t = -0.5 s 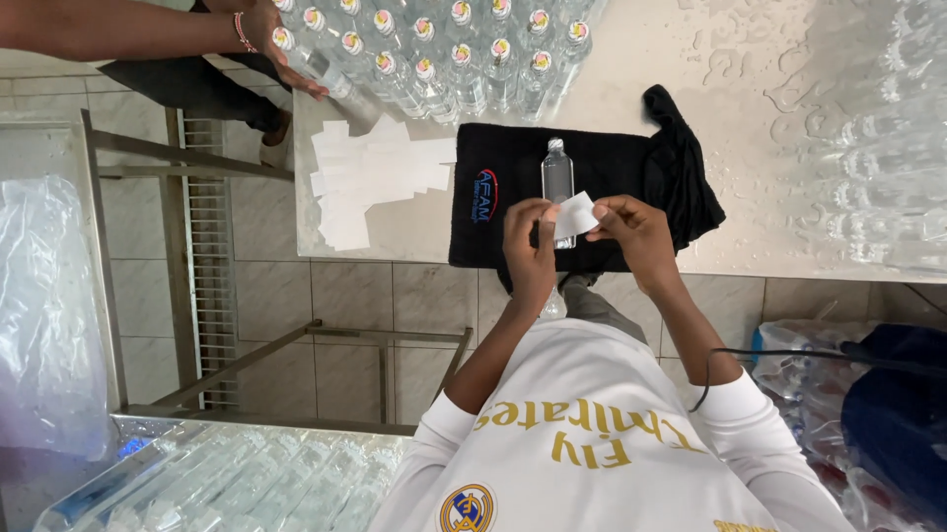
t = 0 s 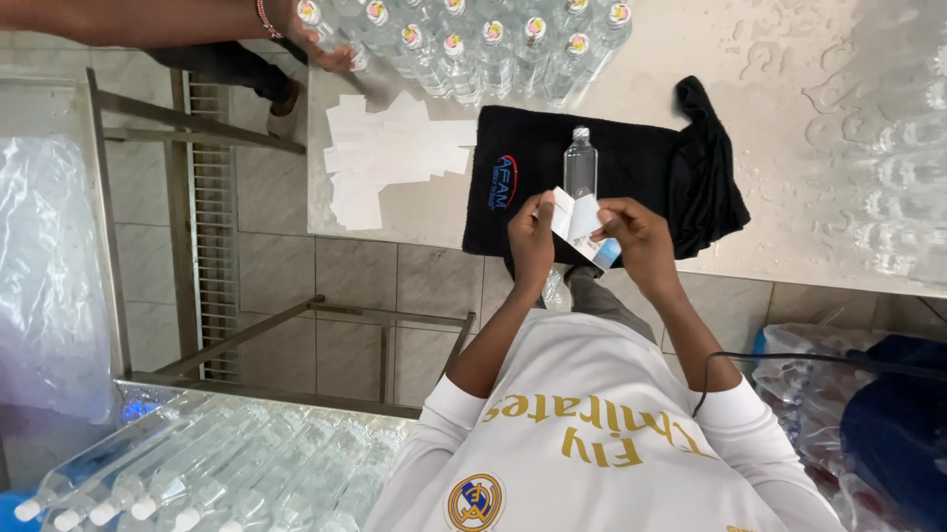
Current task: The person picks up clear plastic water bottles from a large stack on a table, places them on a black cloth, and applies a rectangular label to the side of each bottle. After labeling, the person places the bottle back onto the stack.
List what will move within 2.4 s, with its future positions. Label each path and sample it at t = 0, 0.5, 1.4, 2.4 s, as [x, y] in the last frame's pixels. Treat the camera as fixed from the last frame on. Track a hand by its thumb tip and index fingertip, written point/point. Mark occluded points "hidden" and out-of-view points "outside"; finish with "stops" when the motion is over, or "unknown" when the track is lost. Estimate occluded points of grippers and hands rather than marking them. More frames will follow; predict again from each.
blue and white rectangular bottle label: [587, 238] [678, 175] [588, 201] [590, 221]
left hand: [548, 199]/[559, 195] [391, 148]/[352, 153] [570, 212]/[570, 209] [570, 227]/[567, 239]
right hand: [601, 211]/[596, 203] [708, 183]/[706, 178] [615, 226]/[612, 217] [613, 217]/[619, 232]

